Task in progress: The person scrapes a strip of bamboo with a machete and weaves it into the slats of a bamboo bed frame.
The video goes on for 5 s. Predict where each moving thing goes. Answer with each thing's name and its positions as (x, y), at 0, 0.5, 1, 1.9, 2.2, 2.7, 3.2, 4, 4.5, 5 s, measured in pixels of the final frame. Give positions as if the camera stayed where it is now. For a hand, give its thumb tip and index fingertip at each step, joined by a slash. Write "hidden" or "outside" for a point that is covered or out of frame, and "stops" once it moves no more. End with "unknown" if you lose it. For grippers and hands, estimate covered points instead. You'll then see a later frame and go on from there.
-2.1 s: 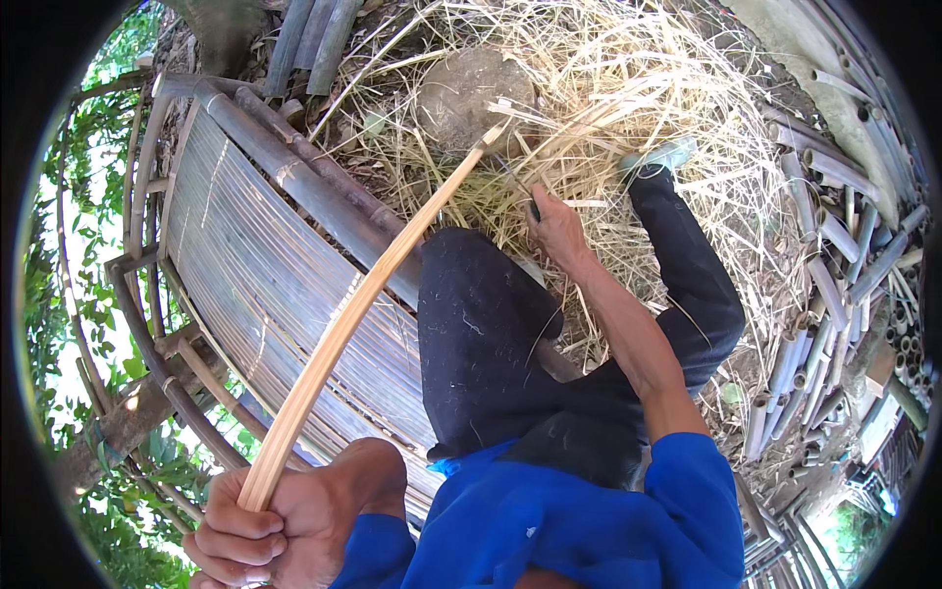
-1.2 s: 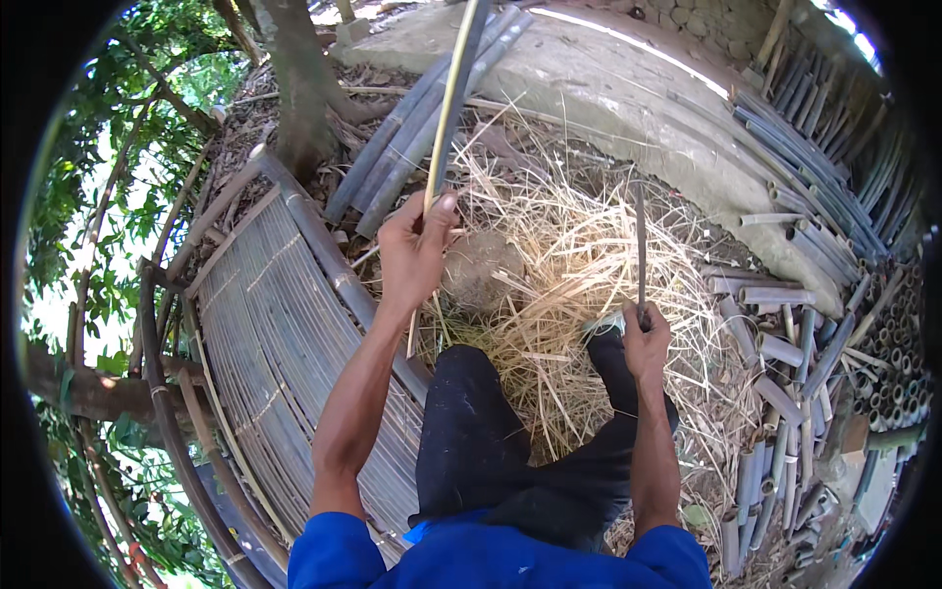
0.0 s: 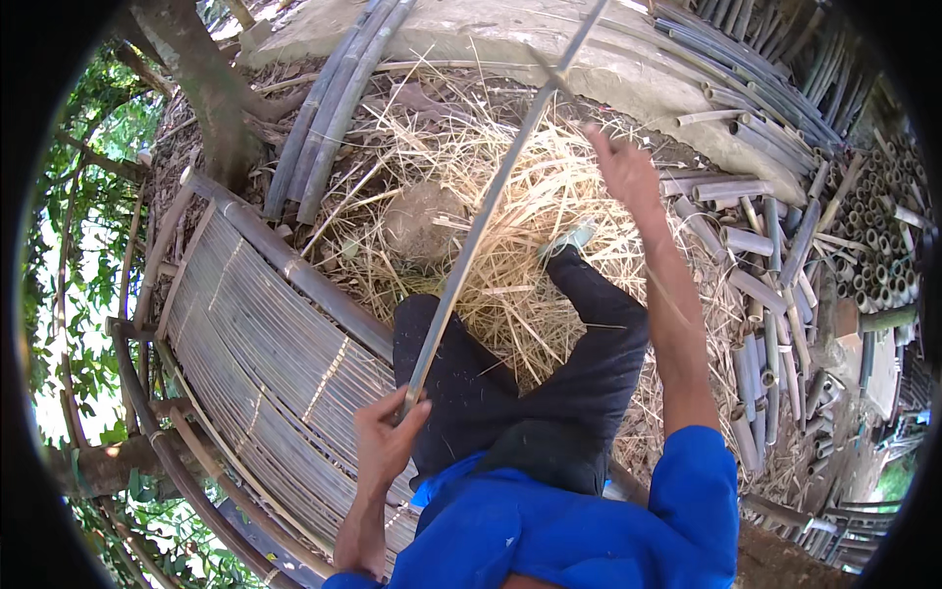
machete with dark handle: (571, 97) (451, 343) (577, 141) (606, 150) (482, 264) (459, 328) (602, 170) (420, 276) (415, 321) (440, 340)
long split bamboo strip: (483, 218) (477, 231) (489, 255) (485, 257) (457, 286) (455, 292) (462, 381) (282, 361) (266, 420) (287, 462)
left hand: (425, 404)/(420, 388) (442, 366)/(440, 345) (422, 427)/(409, 404) (415, 448)/(414, 434) (443, 370)/(442, 342) (437, 385)/(439, 362) (402, 487)/(410, 463) (114, 549)/(135, 538) unknown
right hand: (587, 128)/(602, 159) (463, 361)/(495, 340) (586, 166)/(608, 188) (606, 165)/(624, 189) (497, 288)/(526, 286) (484, 333)/(513, 321) (586, 173)/(565, 196) (447, 329)/(452, 308) (449, 374)/(431, 361) (467, 368)/(464, 334)

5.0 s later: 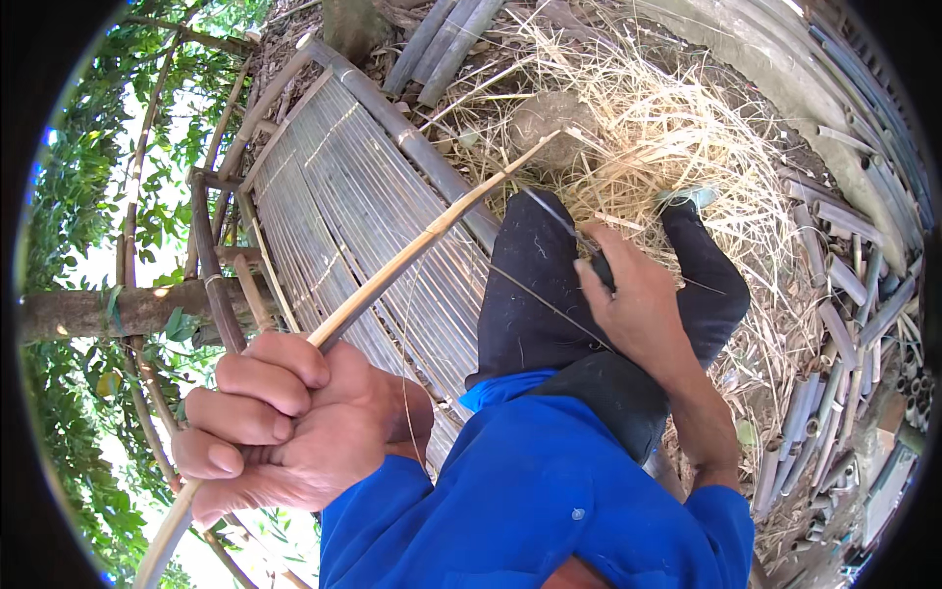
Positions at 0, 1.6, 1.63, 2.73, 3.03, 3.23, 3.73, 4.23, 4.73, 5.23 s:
machete with dark handle: (567, 228) (610, 173) (605, 174) (367, 344) (449, 253) (495, 182) (575, 177) (440, 223) (456, 259) (568, 175)
long split bamboo strip: (368, 292) (424, 215) (413, 224) (446, 267) (440, 253) (413, 241) (423, 246) (459, 256) (447, 252) (433, 248)
left hand: (196, 523)/(235, 452) (152, 464)/(182, 420) (156, 475)/(182, 426) outside/(294, 538) (257, 567)/(259, 519) (211, 552)/(225, 501) (215, 568)/(212, 499) outside/(283, 536) outside/(269, 556) outside/(245, 523)
right hand: (585, 267)/(594, 230) (617, 200)/(620, 197) (613, 203)/(617, 200) (532, 317)/(531, 309) (542, 267)/(554, 261) (548, 215)/(553, 210) (596, 226)/(605, 221) (523, 326)/(531, 307) (531, 284)/(540, 273) (578, 199)/(586, 194)

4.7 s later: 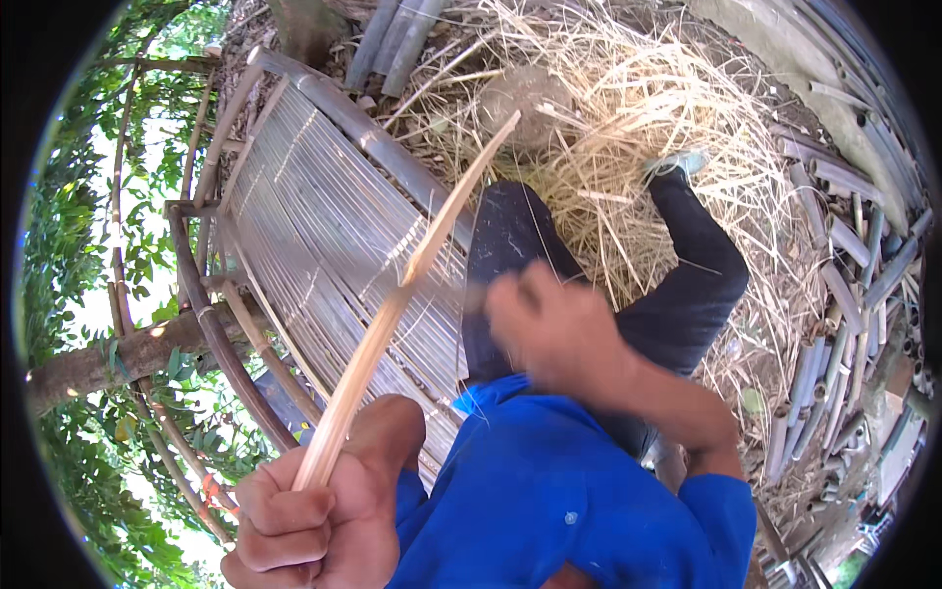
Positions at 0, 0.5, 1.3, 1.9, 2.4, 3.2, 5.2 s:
machete with dark handle: (419, 287) (544, 158) (401, 276) (540, 184) (536, 156) (507, 161) (546, 134)
long split bamboo strip: (391, 312) (383, 297) (404, 355) (403, 307) (386, 195) (424, 176) (448, 195)
left hand: outside outside outside outside (209, 442)/(246, 320) (166, 373)/(223, 307) (136, 296)/(173, 255)
right hand: (502, 304)/(511, 292) (557, 184)/(565, 177) (515, 363)/(514, 349) (560, 219)/(565, 211) (560, 192)/(575, 183) (519, 180)/(533, 172) (554, 157)/(566, 153)

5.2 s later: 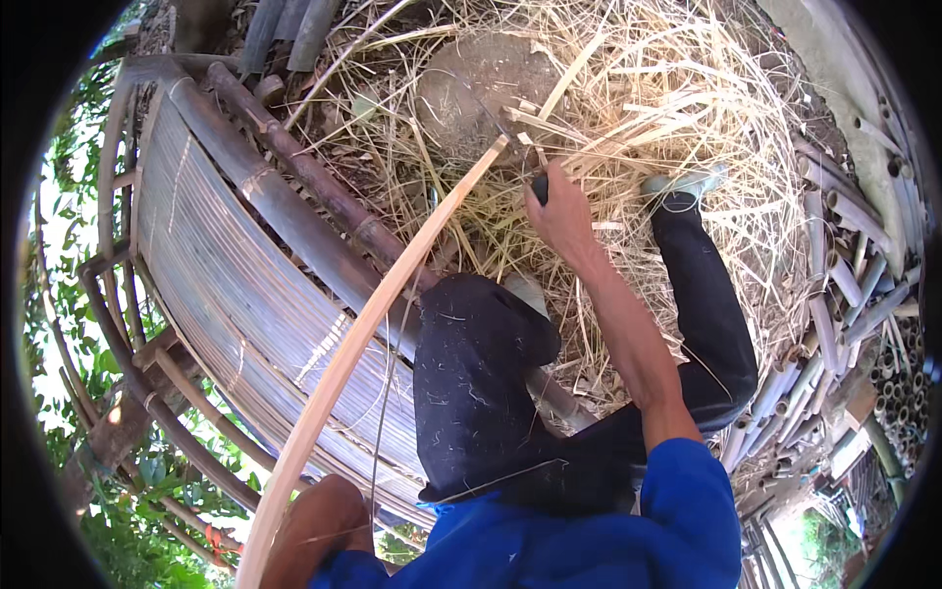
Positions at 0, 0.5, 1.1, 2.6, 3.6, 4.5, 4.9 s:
machete with dark handle: (515, 144) (445, 205) (542, 175) (463, 253) (578, 145) (653, 346) (662, 354)
long split bamboo strip: (368, 321) (362, 351) (358, 336) (345, 343) (266, 390) (306, 490) (333, 475)
right hand: (526, 184)/(542, 175) (493, 261)/(506, 255) (540, 204)/(551, 196) (475, 266)/(494, 260) (570, 195)/(581, 189) (548, 352)/(568, 311) (516, 343)/(574, 331)

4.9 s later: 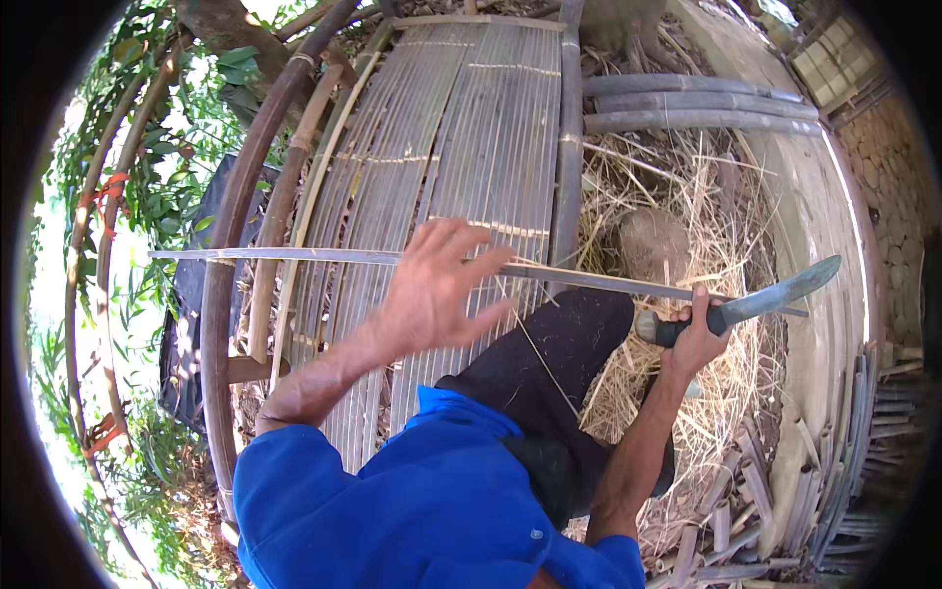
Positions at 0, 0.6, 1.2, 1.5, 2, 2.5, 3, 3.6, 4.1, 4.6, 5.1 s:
machete with dark handle: (743, 308) (701, 286) (692, 280) (679, 273) (661, 258) (671, 282) (665, 292) (704, 346) (700, 361) (694, 348) (700, 285)
long split bamboo strip: (500, 268) (361, 204) (352, 168) hidden hidden hidden hidden hidden hidden hidden hidden
long split bamboo strip: (305, 214) (305, 214) (305, 214) (305, 214) (307, 175) (284, 216) (285, 223) outside hidden (711, 24) (814, 153)
left hand: (508, 289)/(512, 251) (352, 237)/(356, 224) (359, 176)/(358, 177) (356, 157)/(356, 157) (345, 144)/(343, 140) (296, 191)/(293, 193) (293, 235)/(287, 226) outside unknown
right hand: (704, 288)/(713, 302) (666, 295)/(672, 303) (656, 294)/(663, 304) (647, 290)/(655, 299) (630, 281)/(639, 287) (642, 298)/(649, 304) (639, 312)/(646, 317) (669, 359)/(673, 366) (670, 368)/(672, 377) (663, 362)/(666, 368) (666, 355)/(689, 333)

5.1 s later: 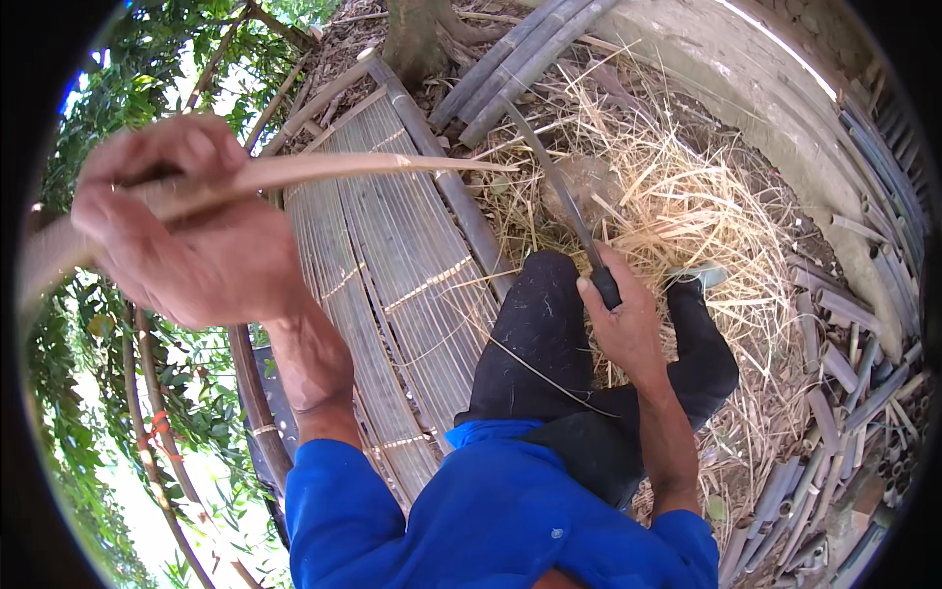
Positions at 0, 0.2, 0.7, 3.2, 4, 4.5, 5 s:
machete with dark handle: (567, 203) (515, 192) (442, 214) (563, 259) (423, 284) (597, 239) (597, 251)
long split bamboo strip: (272, 172) (326, 254) (389, 302) (369, 228) (446, 268) (450, 253) (466, 246)
left hand: (91, 227)/(133, 148) (108, 393)/(222, 346) (284, 434)/(353, 413) unknown
right hand: (585, 283)/(596, 247) (550, 280)/(559, 234) (502, 294)/(520, 261) (580, 313)/(599, 298) (523, 336)/(542, 301) (587, 263)/(600, 258) (595, 266)/(608, 268)

